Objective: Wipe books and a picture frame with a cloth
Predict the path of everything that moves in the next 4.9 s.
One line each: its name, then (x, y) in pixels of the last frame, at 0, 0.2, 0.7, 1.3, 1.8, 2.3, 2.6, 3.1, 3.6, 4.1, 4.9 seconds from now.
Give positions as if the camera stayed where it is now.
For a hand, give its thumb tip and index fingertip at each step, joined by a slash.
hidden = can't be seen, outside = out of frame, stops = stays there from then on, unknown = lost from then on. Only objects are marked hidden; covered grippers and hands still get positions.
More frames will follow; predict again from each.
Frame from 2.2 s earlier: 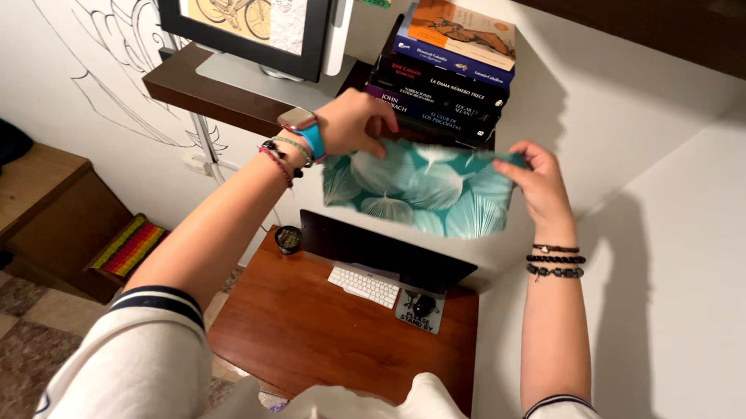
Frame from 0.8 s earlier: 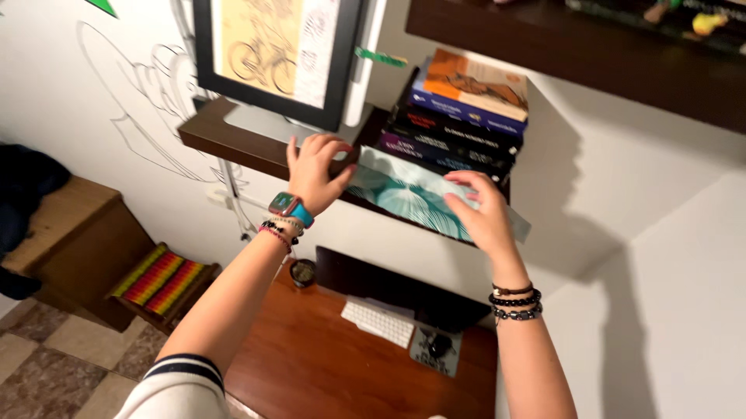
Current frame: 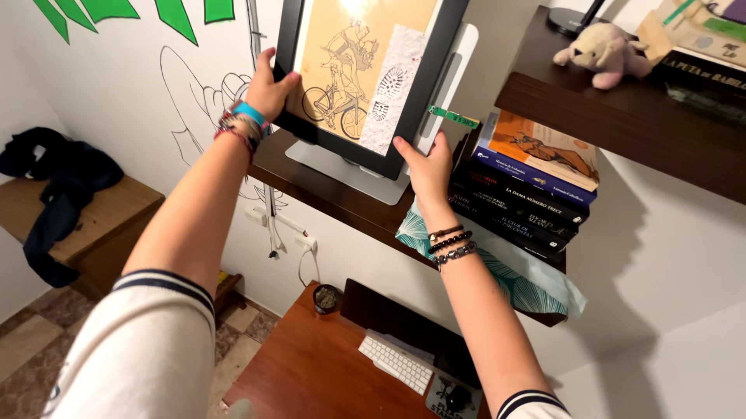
black-framed bicycle picture: (361, 72) (359, 71) (341, 63) (168, 53) (19, 168) (173, 326) (251, 362) (305, 397) (322, 405) (330, 413) (318, 397)
silver laptop stand: (356, 169) (351, 170) (339, 175) (217, 205) (132, 296) (228, 395) (283, 413) (290, 376) (307, 384) (312, 390) (308, 369)
left hand: (297, 70)/(268, 45) (295, 65)/(293, 59) (273, 75)/(266, 66) (81, 103)/(56, 85) outside (134, 407)/(99, 387) outside/(194, 414) outside outside outside outside/(281, 406)
right hand: (397, 138)/(415, 132) (394, 143)/(414, 133) (386, 145)/(409, 140) (267, 164)/(292, 142) (172, 238)/(191, 206) (269, 342)/(281, 319) (313, 378)/(333, 360) (340, 412)/(350, 403) (351, 416)/(360, 410) (356, 418)/(366, 412) (359, 390)/(356, 393)

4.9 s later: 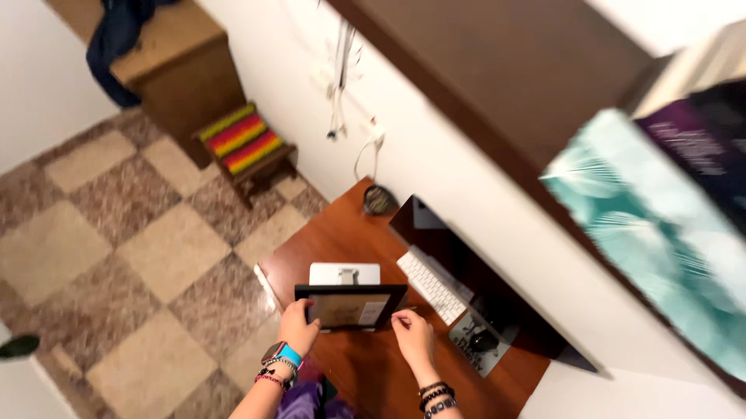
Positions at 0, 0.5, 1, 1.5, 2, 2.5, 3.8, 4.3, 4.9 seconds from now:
teal leaf-patterned cloth: (653, 239) (653, 239) (653, 239) (622, 236) (597, 219) (512, 121) (491, 27) outside (364, 9)
left hand: (316, 321)/(311, 303) (487, 290)/(493, 267) (623, 330)/(632, 306) (620, 217)/(624, 198) (575, 131)/(562, 126) (452, 84)/(436, 94) (426, 48)/outside (401, 83)/outside (375, 93)/(375, 59)
right hand: (395, 322)/(392, 322) (623, 330)/(617, 329) outside (742, 315)/outside outside (664, 5)/outside outside outside outside

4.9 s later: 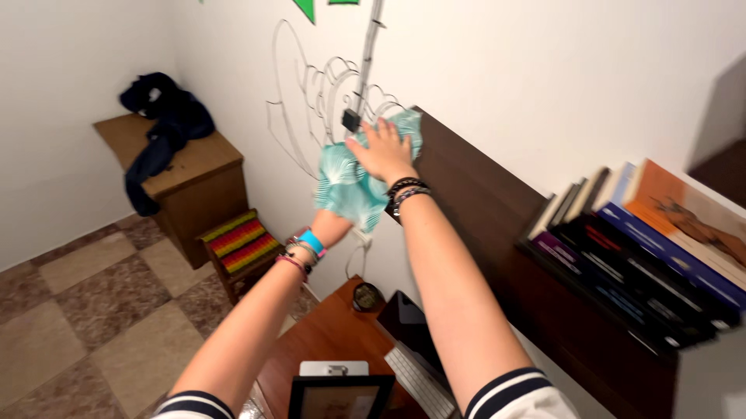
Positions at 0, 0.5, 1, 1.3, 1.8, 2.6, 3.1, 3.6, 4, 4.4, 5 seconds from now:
teal leaf-patterned cloth: (361, 172) (400, 216) (466, 237) (465, 224) (467, 194) (386, 148) (352, 176) (402, 198) (496, 283) (612, 381) (625, 396)
left hand: (367, 221)/(367, 198) (397, 235)/(396, 207) (421, 267)/(407, 220) (401, 264)/(400, 219) (407, 286)/(409, 226) (401, 280)/(410, 227) (392, 300)/(398, 291) (378, 298)/(383, 287) (431, 309)/(433, 296) (473, 335)/(480, 328) (487, 331)/(498, 290)
right hand: (346, 133)/(364, 122) (386, 187)/(405, 168) (455, 212)/(484, 200) (464, 193)/(496, 187) (470, 162)/(498, 167) (374, 126)/(403, 118) (325, 163)/(333, 136) (375, 204)/(382, 168) (470, 282)/(478, 245) (577, 373)/(618, 344) (700, 377)/(692, 358)

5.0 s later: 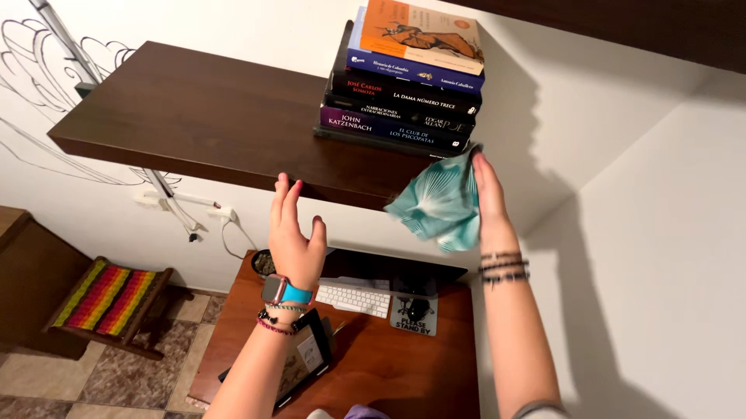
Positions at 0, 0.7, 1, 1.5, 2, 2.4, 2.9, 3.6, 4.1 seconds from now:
teal leaf-patterned cloth: (443, 203) (457, 195) (449, 223) (434, 265) (373, 262) (355, 270) (327, 314) (377, 310) (387, 341)
black-framed bicycle picture: (298, 361) (298, 361) (298, 361) (298, 361) (298, 361) (298, 361) (298, 361) (297, 367) (302, 377)
left hand: (313, 220)/(297, 181) (315, 228)/(304, 182) (322, 239)/(315, 193) (347, 252)/(345, 227) (350, 274)/(339, 274) (323, 246)/(304, 250) (271, 275)/(258, 279) (265, 371)/(260, 352) (273, 381)/(271, 376)
right hand: (478, 157)/(474, 148) (456, 138)/(465, 119) (469, 172)/(479, 164) (462, 239)/(461, 233) (419, 241)/(421, 225) (399, 248)/(406, 248) (353, 299)/(359, 285) (377, 300)/(382, 298) (393, 318)/(399, 319)

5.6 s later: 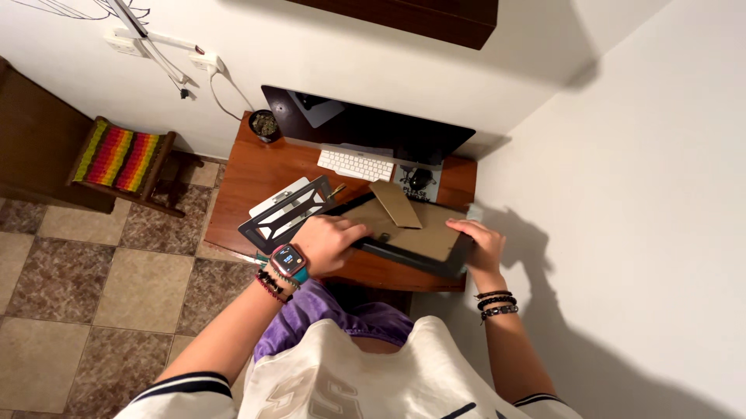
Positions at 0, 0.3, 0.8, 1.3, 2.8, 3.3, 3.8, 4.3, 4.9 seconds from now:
teal leaf-patterned cloth: (474, 214) (484, 209) (469, 238) (481, 237) (447, 297) (440, 298) (430, 298) (417, 323) (422, 313)
black-framed bicycle picture: (402, 232) (402, 231) (415, 229) (452, 212) (429, 223) (415, 232) (411, 240) (405, 246) (403, 245)
left hand: (351, 247)/(364, 234) (366, 265)/(406, 227) (387, 250)/(411, 225) (357, 196)/(369, 181) (379, 234)/(368, 238) (376, 249)/(357, 254) (374, 264)/(359, 267) (368, 274)/(356, 279) (360, 270)/(353, 276)
right hand: (464, 229)/(448, 227) (465, 222)/(445, 225) (460, 228)/(455, 224) (487, 214)/(490, 212) (456, 251)/(464, 262) (447, 255)/(448, 274) (438, 261)/(436, 283) (423, 301)/(423, 313) (423, 298)/(426, 304)

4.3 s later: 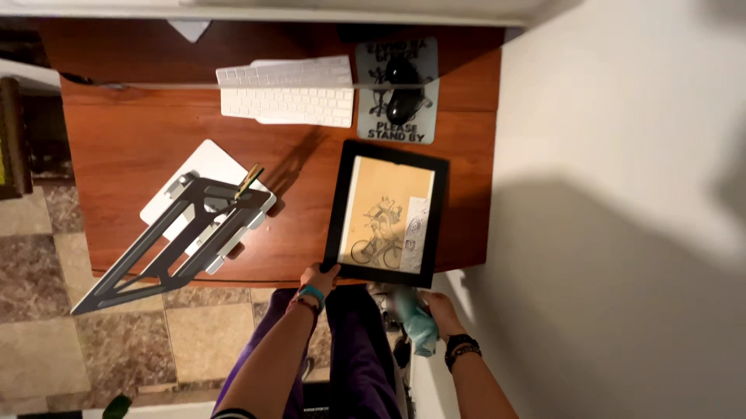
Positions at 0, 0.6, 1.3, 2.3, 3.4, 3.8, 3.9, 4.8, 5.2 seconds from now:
teal leaf-patterned cloth: (417, 322) (421, 315) (391, 295) (174, 210) (128, 276) outside outside hidden hidden
silver laptop stand: (186, 230) (186, 230) (186, 230) (161, 237) (135, 254) outside outside hidden hidden
left hand: (339, 265)/(325, 268) (329, 255)/(324, 257) (277, 281)/(273, 275) (138, 286)/(130, 277) (118, 292)/(115, 289) (9, 387)/(47, 353) outside/(15, 379) unknown
right hand: (422, 293)/(424, 302) (421, 296)/(427, 296) (392, 275)/(394, 270) (194, 202)/(183, 192) (109, 267)/(128, 255) outside outside unknown

